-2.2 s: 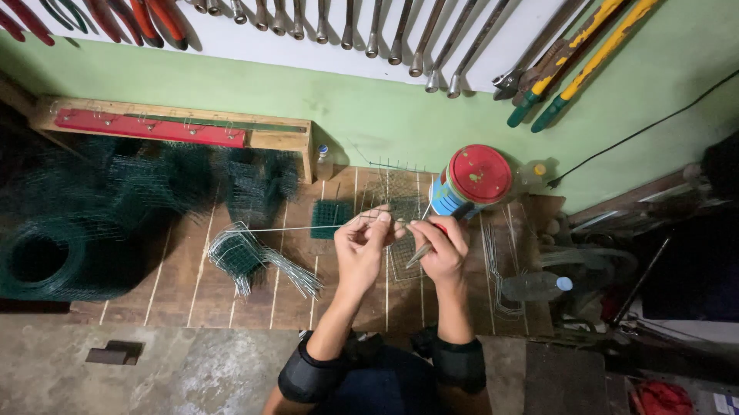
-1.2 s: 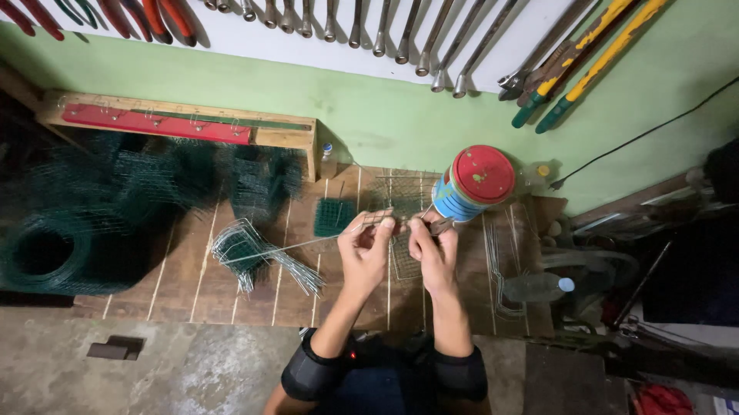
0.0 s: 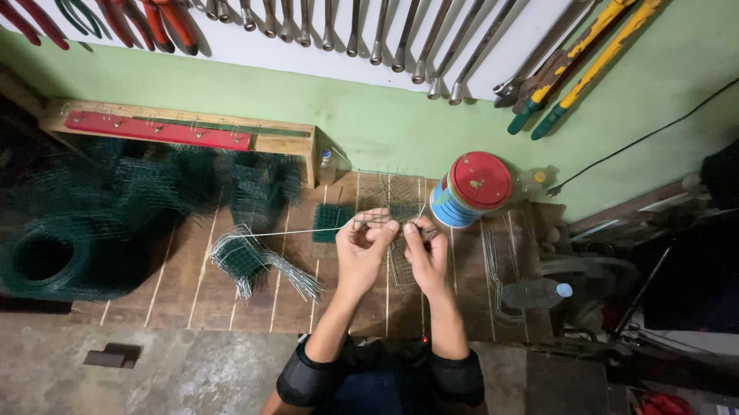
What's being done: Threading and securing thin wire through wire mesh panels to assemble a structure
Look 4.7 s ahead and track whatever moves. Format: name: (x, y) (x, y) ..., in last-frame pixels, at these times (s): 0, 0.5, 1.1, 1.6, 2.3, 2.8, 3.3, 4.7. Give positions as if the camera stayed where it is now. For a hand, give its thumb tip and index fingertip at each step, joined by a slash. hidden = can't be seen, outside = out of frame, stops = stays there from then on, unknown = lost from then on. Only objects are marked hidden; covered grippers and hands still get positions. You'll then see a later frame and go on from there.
small green wire mesh panel: (385, 198) (383, 198) (383, 199) (390, 204) (380, 198) (379, 195) (367, 192) (322, 179)
long bent silver wire: (421, 207) (417, 207) (419, 209) (431, 217) (417, 205) (414, 201) (403, 199) (357, 185)
red-handled pliers: (428, 235) (432, 241) (432, 255) (433, 261) (420, 240) (420, 237) (415, 233) (366, 224)
left hand: (392, 226)/(388, 212) (388, 225)/(383, 211) (390, 226)/(383, 212) (397, 233)/(394, 220) (384, 226)/(377, 211) (382, 222)/(374, 208) (371, 221)/(364, 206) (325, 209)/(317, 196)
right hand: (409, 227)/(404, 234) (405, 232)/(417, 227) (405, 235)/(418, 238) (414, 239)/(423, 250) (395, 231)/(397, 228) (396, 229)/(399, 221) (394, 226)/(394, 222) (350, 218)/(356, 210)

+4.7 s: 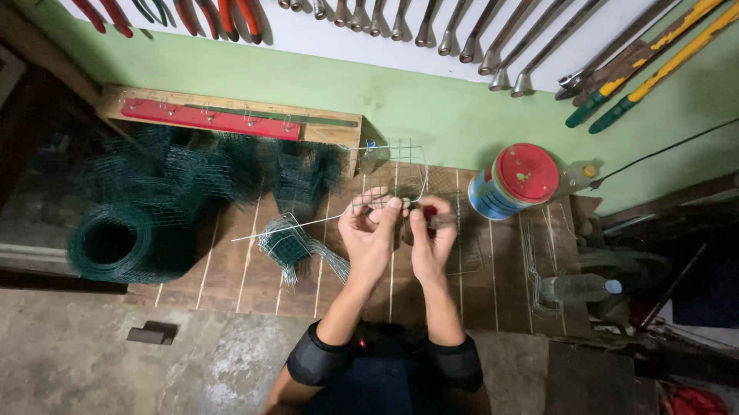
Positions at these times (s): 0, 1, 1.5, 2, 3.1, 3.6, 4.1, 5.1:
red-handled pliers: (431, 218) (429, 221) (443, 220) (439, 220) (437, 221) (425, 222) (405, 224) (401, 226)
right hand: (415, 212)/(420, 204) (408, 202)/(418, 190) (417, 208)/(424, 202) (410, 209)/(425, 200) (408, 211)/(414, 201) (407, 209)/(401, 197) (407, 210)/(401, 212) (401, 213)/(399, 209)

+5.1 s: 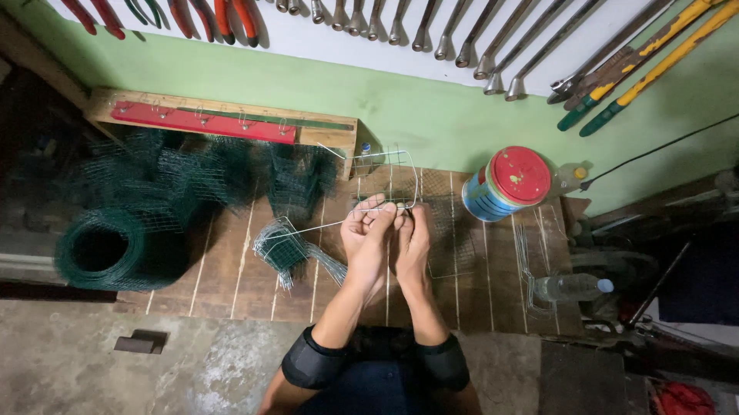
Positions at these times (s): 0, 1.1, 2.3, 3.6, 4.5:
small green wire mesh panel: (381, 178) (399, 189) (385, 189) (383, 194) (383, 178)
long bent silver wire: (416, 184) (427, 194) (421, 193) (421, 196) (420, 181)
red-handled pliers: (404, 228) (440, 200) (407, 219) (406, 224) (415, 221)
right hand: (405, 215)/(401, 212) (408, 217)/(422, 200) (407, 217)/(400, 220) (408, 218)/(402, 218) (404, 220)/(406, 207)

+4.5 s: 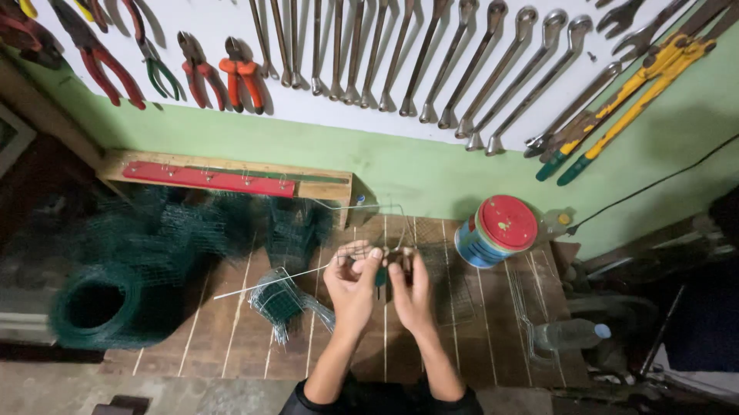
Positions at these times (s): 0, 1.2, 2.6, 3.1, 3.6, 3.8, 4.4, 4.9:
small green wire mesh panel: (372, 226) (428, 213) (446, 234) (452, 231) (450, 241) (439, 235) (433, 238) (419, 223)
long bent silver wire: (406, 227) (463, 230) (485, 247) (489, 245) (482, 247) (472, 242) (457, 236) (445, 224)
red-handled pliers: (404, 265) (479, 255) (497, 279) (498, 277) (500, 271) (486, 268) (452, 265) (438, 257)
left hand: (375, 254)/(366, 244) (428, 252)/(419, 233) (455, 269)/(445, 256) (461, 267)/(452, 252) (457, 268)/(451, 260) (448, 259)/(441, 250) (443, 253)/(432, 250) (430, 245)/(419, 239)
right hand: (394, 264)/(395, 251) (443, 250)/(451, 244) (467, 269)/(480, 261) (470, 269)/(478, 266) (475, 266)/(481, 271) (469, 261)/(465, 255) (457, 263)/(448, 255) (443, 256)/(430, 252)

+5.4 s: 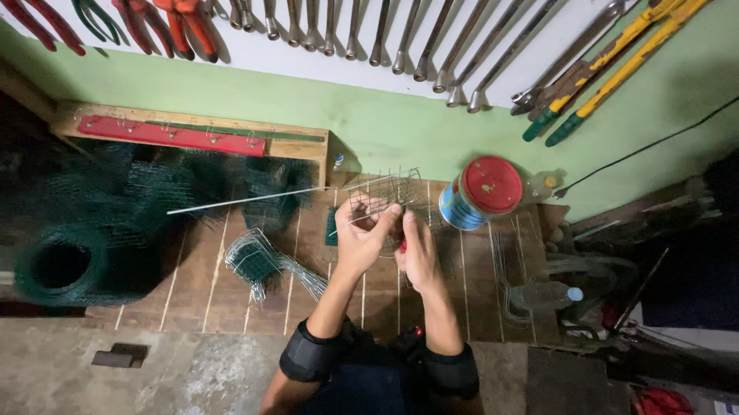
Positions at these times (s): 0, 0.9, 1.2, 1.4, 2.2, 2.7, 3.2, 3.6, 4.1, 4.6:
small green wire mesh panel: (385, 194) (363, 190) (362, 202) (362, 205) (359, 200) (358, 200) (355, 199) (351, 207) (352, 218) (354, 210)
long bent silver wire: (415, 188) (396, 188) (391, 196) (389, 199) (385, 206) (387, 210) (387, 206) (388, 210) (396, 219) (388, 213)
red-handled pliers: (403, 237) (387, 231) (383, 238) (381, 238) (391, 224) (390, 226) (391, 224) (382, 236) (380, 245) (376, 250)
left hand: (395, 209)/(384, 210) (375, 212)/(365, 209) (371, 217)/(360, 216) (369, 218)/(359, 218) (356, 229)/(355, 217) (357, 233)/(355, 222) (359, 231)/(356, 221) (363, 237)/(353, 227) (363, 238)/(352, 239) (359, 240)/(351, 225)
right hand: (413, 215)/(395, 229) (387, 229)/(388, 225) (388, 222)/(383, 246) (385, 223)/(386, 249) (367, 236)/(381, 215) (369, 239)/(382, 214) (371, 233)/(385, 221) (371, 235)/(377, 230) (380, 237)/(371, 243) (369, 241)/(378, 236)

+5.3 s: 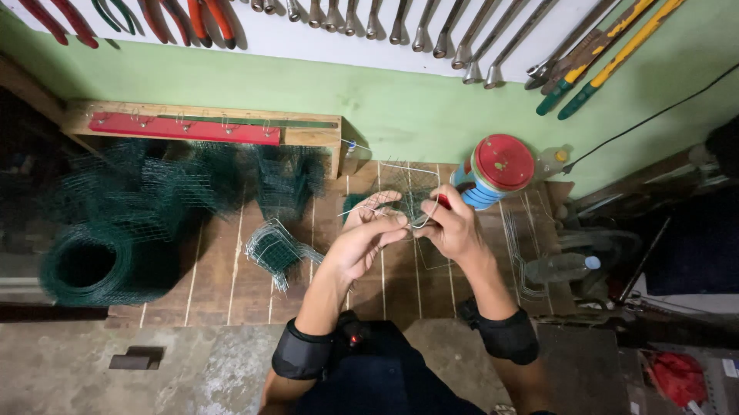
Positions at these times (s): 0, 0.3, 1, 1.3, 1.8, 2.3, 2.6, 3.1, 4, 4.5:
small green wire mesh panel: (401, 188) (402, 188) (402, 184) (404, 187) (419, 187) (425, 179) (430, 176) (465, 211) (439, 171) (435, 169)
long bent silver wire: (436, 196) (437, 197) (431, 192) (434, 194) (451, 193) (465, 186) (467, 182) (474, 240) (404, 177) (391, 174)
red-handled pliers: (442, 202) (440, 203) (441, 204) (443, 198) (461, 201) (464, 212) (470, 218) (502, 186) (480, 209) (473, 215)
left hand: (397, 220)/(397, 196) (399, 221)/(399, 197) (396, 216)/(395, 199) (395, 216)/(398, 196) (415, 218)/(413, 195) (437, 215)/(429, 193) (447, 207)/(435, 188) (447, 233)/(455, 214) (461, 199)/(452, 175) (450, 197)/(436, 171)
right hand: (409, 234)/(425, 206) (409, 232)/(423, 207) (405, 221)/(423, 204) (409, 228)/(424, 200) (426, 229)/(443, 207) (440, 215)/(457, 211) (453, 216)/(459, 213) (491, 184)/(481, 174) (482, 187)/(479, 197) (468, 195)/(463, 198)

